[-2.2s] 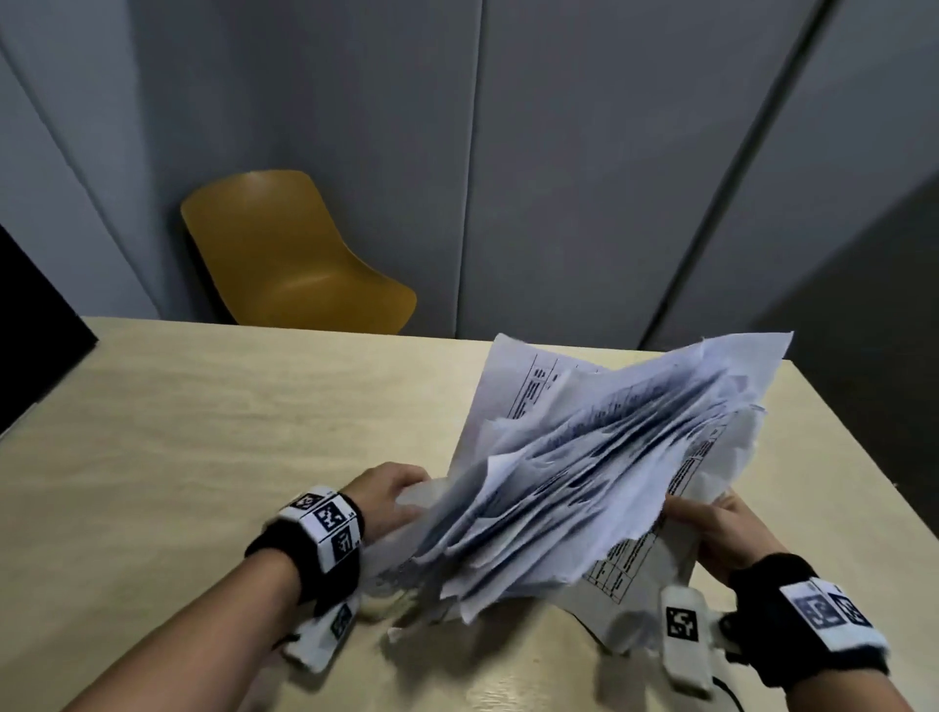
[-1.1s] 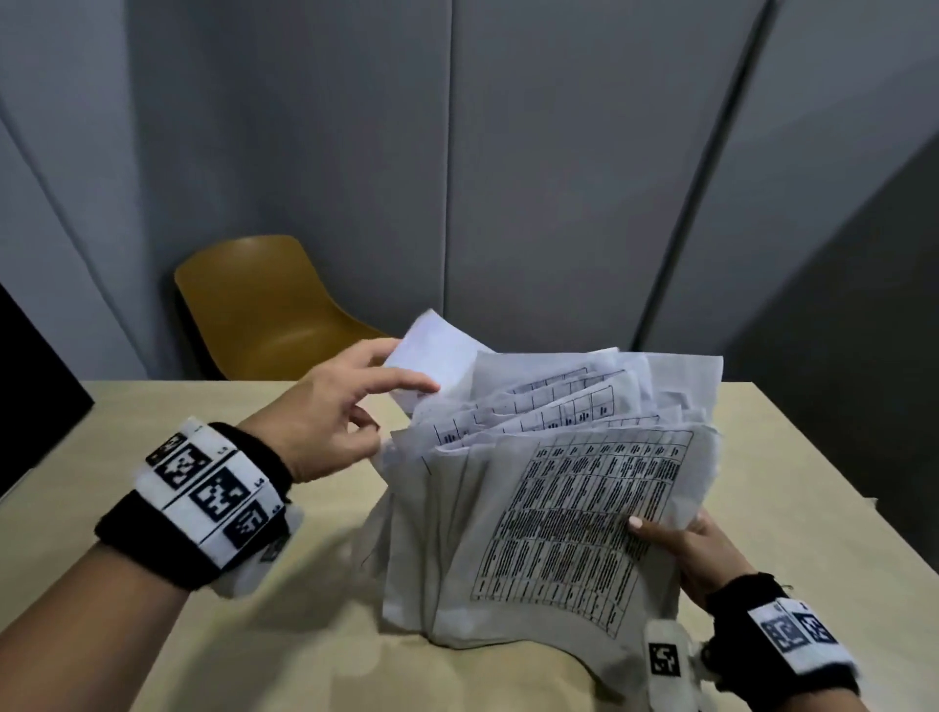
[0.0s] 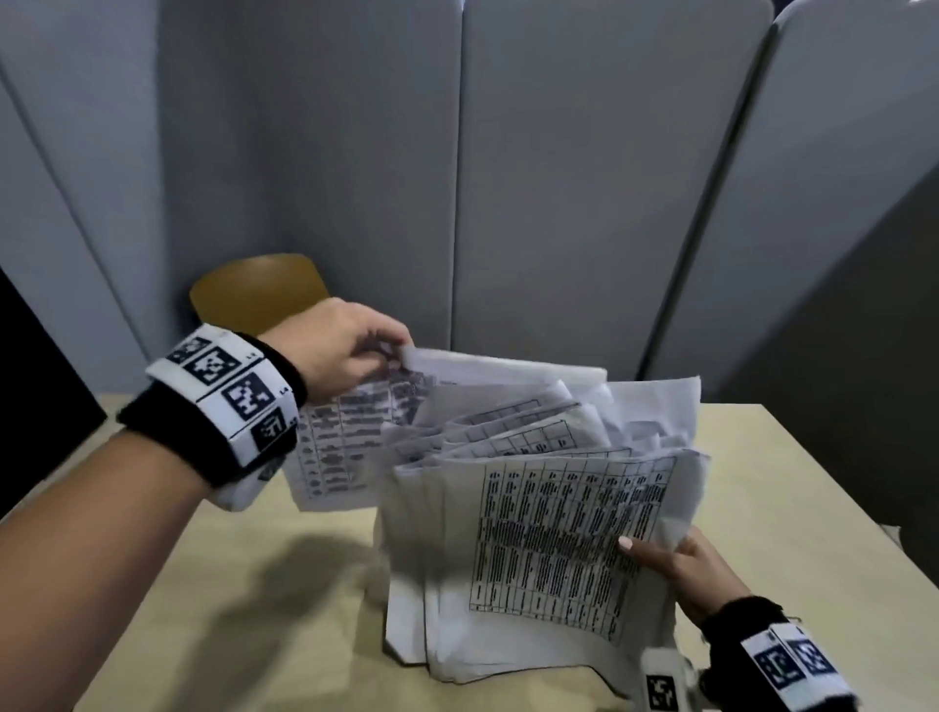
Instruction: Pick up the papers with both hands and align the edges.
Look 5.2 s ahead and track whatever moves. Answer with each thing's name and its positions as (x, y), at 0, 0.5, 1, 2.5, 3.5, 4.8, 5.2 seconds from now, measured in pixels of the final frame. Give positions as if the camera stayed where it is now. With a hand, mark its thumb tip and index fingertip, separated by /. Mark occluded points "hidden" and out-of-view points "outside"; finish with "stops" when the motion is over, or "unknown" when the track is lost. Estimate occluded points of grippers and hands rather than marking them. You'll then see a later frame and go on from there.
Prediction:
stack of printed white papers: (528, 521) (525, 536) (529, 547) (537, 556) (502, 571) (494, 622) (479, 484)
left hand: (384, 367)/(418, 375) (466, 370)/(486, 383) (435, 401)/(480, 337) (383, 394)/(408, 387) (376, 451)/(433, 461) (427, 556)/(424, 556) (410, 498)/(391, 471)
right hand: (616, 539)/(619, 537) (606, 544)/(601, 523) (612, 544)/(609, 520) (630, 563)/(642, 584) (590, 587)/(602, 597) (557, 639)/(562, 597) (564, 519)/(563, 496)

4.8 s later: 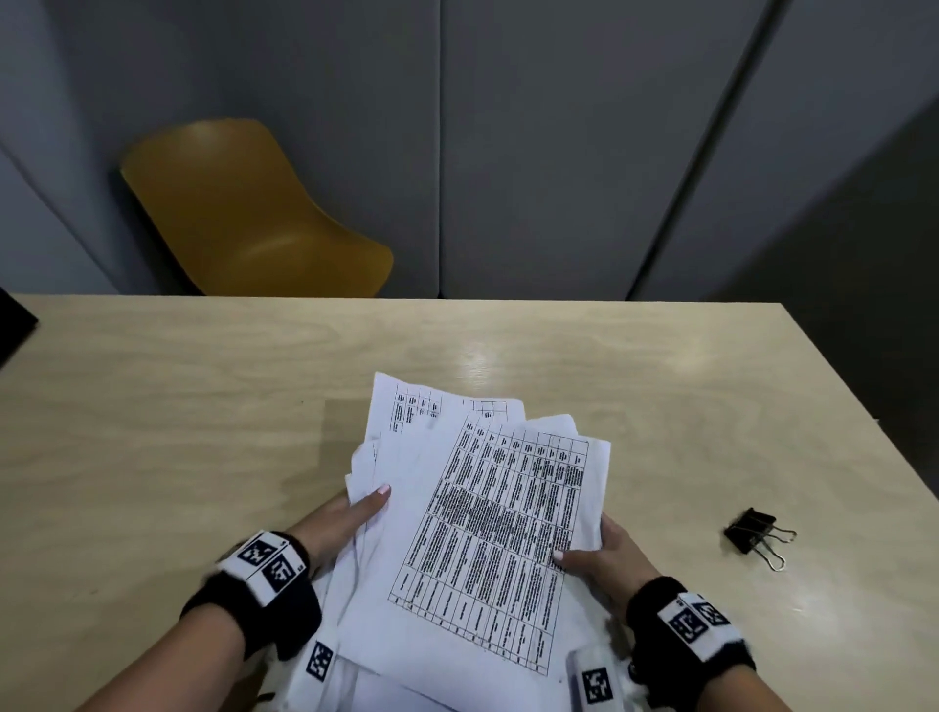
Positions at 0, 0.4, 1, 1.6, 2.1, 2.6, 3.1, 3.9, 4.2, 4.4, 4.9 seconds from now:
stack of printed white papers: (477, 543) (457, 413) (425, 407) (450, 448) (428, 456) (439, 464) (429, 484) (421, 509) (427, 517) (426, 511) (432, 469)
left hand: (403, 481)/(402, 477) (373, 431)/(353, 396) (328, 446)/(320, 422) (354, 469)/(331, 430) (356, 502)/(325, 427) (349, 490)/(324, 402) (308, 519)/(327, 428) (313, 516)/(333, 438) (312, 526)/(331, 459) (282, 517)/(318, 449) (333, 456)/(305, 399)
right hand: (543, 561)/(550, 513) (558, 451)/(558, 430) (526, 451)/(526, 436) (523, 470)/(552, 419) (506, 489)/(531, 413) (535, 463)/(691, 337) (536, 460)/(585, 365) (549, 411)/(537, 354) (552, 448)/(553, 390) (591, 534)/(694, 323) (543, 473)/(567, 401)

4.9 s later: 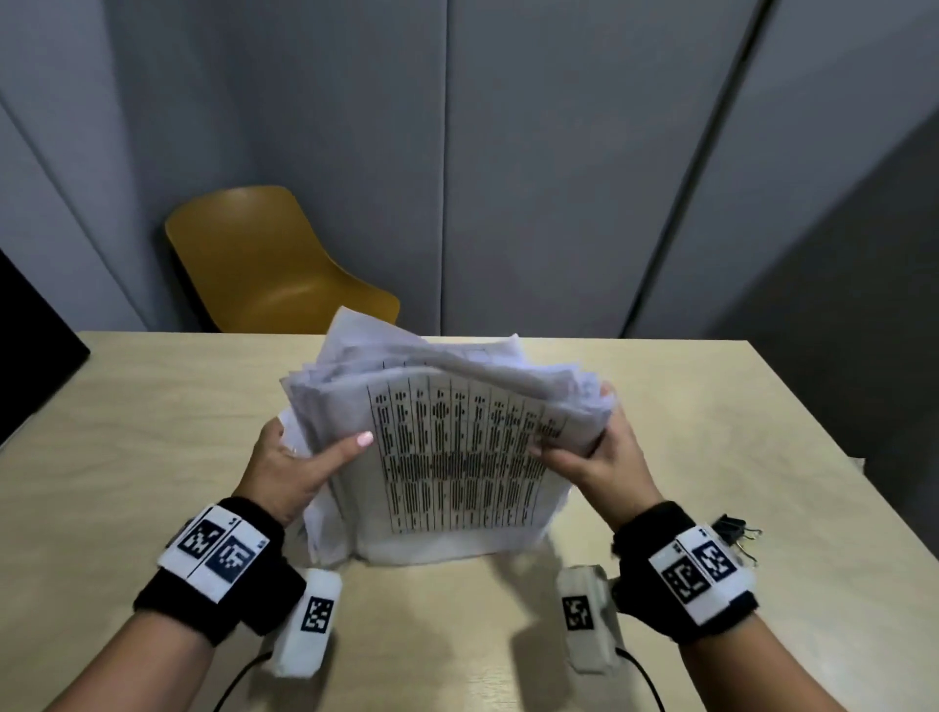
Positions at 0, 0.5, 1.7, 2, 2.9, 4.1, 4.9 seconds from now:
stack of printed white papers: (445, 448) (442, 454) (434, 470) (440, 502) (415, 565) (436, 481) (425, 439)
left hand: (367, 433)/(342, 395) (346, 441)/(349, 418) (335, 433)/(345, 430) (341, 444)/(348, 436) (319, 526)/(320, 510) (342, 438)/(338, 430) (347, 454)/(328, 396)
right hand: (533, 450)/(551, 394) (579, 449)/(577, 447) (602, 376)/(563, 355) (563, 321)/(526, 308) (521, 486)/(537, 502) (532, 475)/(538, 483) (504, 454)/(526, 389)

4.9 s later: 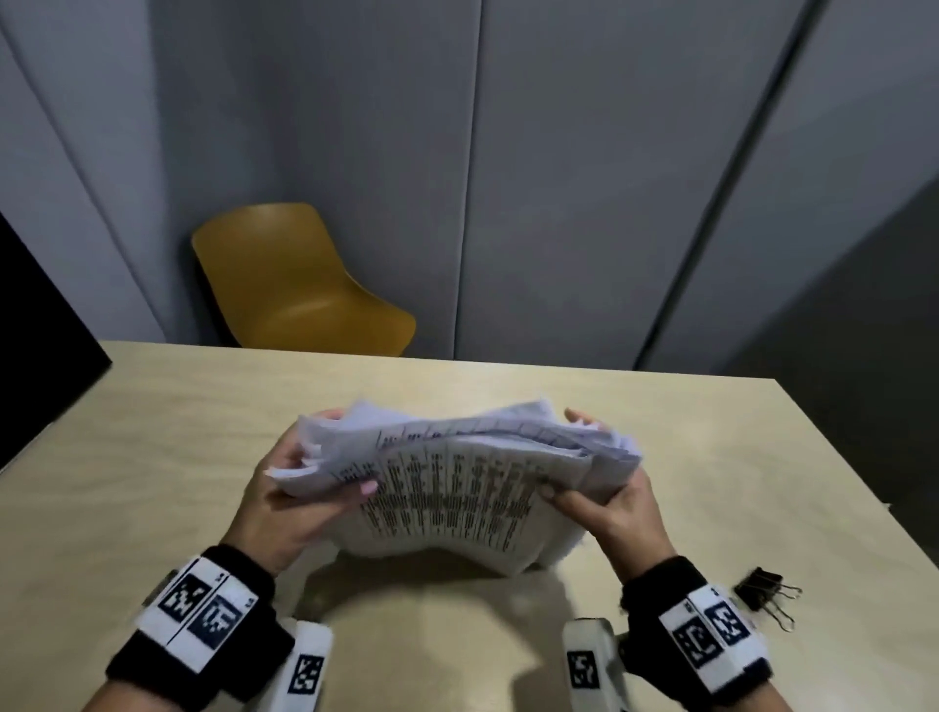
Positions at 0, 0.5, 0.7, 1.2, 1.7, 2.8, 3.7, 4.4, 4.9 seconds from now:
stack of printed white papers: (455, 482) (456, 472) (451, 478) (455, 485) (450, 492) (462, 484) (466, 495) (450, 471) (447, 511)
left hand: (377, 498)/(356, 431) (372, 449)/(372, 439) (367, 457)/(365, 441) (369, 458)/(362, 434) (390, 473)/(379, 438) (394, 456)/(369, 418) (371, 454)/(370, 427) (353, 414)/(352, 405) (357, 504)/(389, 472)
right hand: (537, 502)/(559, 431) (545, 496)/(550, 455) (578, 488)/(586, 479) (650, 413)/(645, 418) (508, 372)/(467, 371) (536, 482)/(562, 439) (598, 493)/(589, 483) (563, 493)/(562, 396) (520, 502)/(521, 409)

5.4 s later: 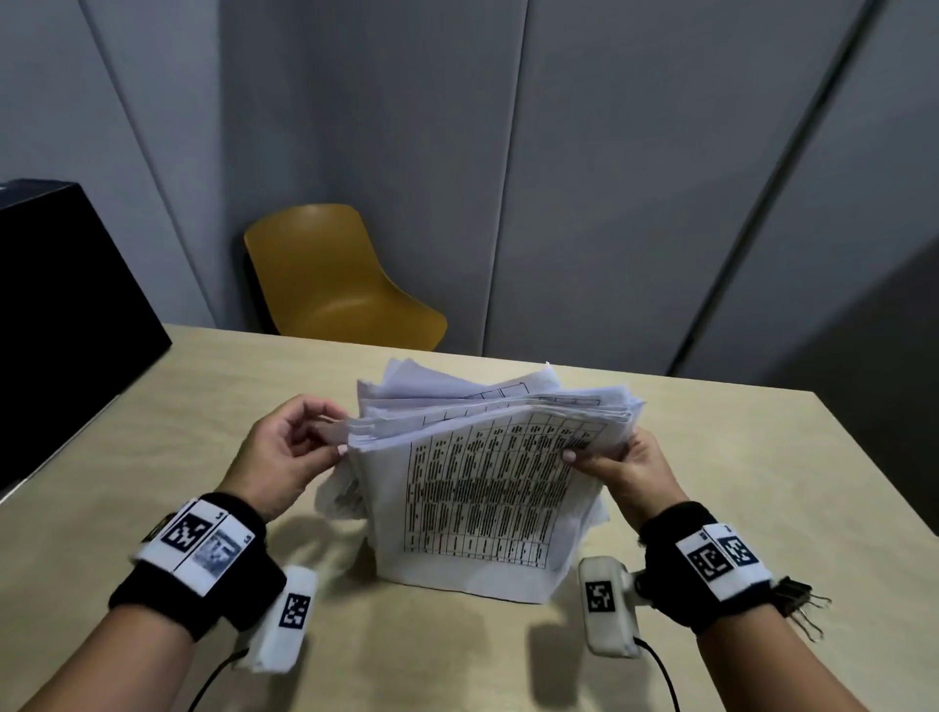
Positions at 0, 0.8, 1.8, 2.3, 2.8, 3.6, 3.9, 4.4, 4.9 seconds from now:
stack of printed white papers: (484, 484) (497, 497) (501, 443) (496, 452) (499, 453) (500, 458) (500, 461) (503, 471) (502, 443)
left hand: (358, 455)/(346, 419) (439, 471)/(414, 378) (448, 438)/(425, 384) (421, 415)/(421, 392) (436, 405)/(426, 325) (427, 414)/(425, 355) (444, 411)/(441, 332) (405, 453)/(392, 342) (437, 429)/(427, 401)
right hand: (572, 472)/(559, 432) (588, 456)/(576, 425) (577, 454)/(642, 374) (642, 465)/(622, 414) (573, 422)/(599, 358) (582, 444)/(626, 379) (565, 452)/(566, 428) (575, 448)/(578, 435) (575, 430)/(579, 407)

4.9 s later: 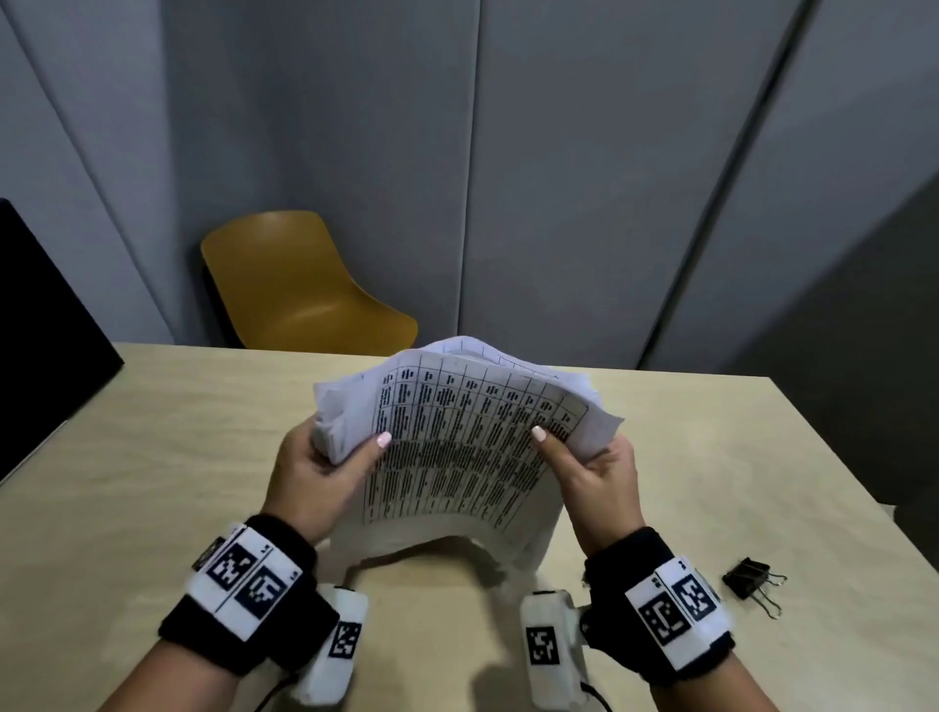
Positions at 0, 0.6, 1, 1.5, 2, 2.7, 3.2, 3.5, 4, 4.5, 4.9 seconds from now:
stack of printed white papers: (459, 451) (449, 485) (443, 480) (450, 480) (447, 483) (445, 467) (457, 478) (419, 436) (452, 483) (437, 490) (436, 491)
left hand: (395, 441)/(381, 414) (401, 486)/(371, 435) (395, 492)/(367, 455) (395, 490)/(360, 447) (370, 432)/(351, 377) (379, 453)/(370, 430) (392, 492)/(389, 505) (370, 451)/(353, 432) (340, 502)/(332, 463) (344, 492)/(341, 472) (306, 419)/(319, 452)
right hand: (531, 433)/(535, 411) (508, 481)/(534, 437) (493, 500)/(519, 462) (508, 494)/(540, 448) (529, 452)/(556, 389) (509, 467)/(520, 450) (497, 510)/(512, 473) (506, 513)/(565, 480) (532, 502)/(540, 498) (530, 498)/(540, 478) (577, 411)/(548, 444)

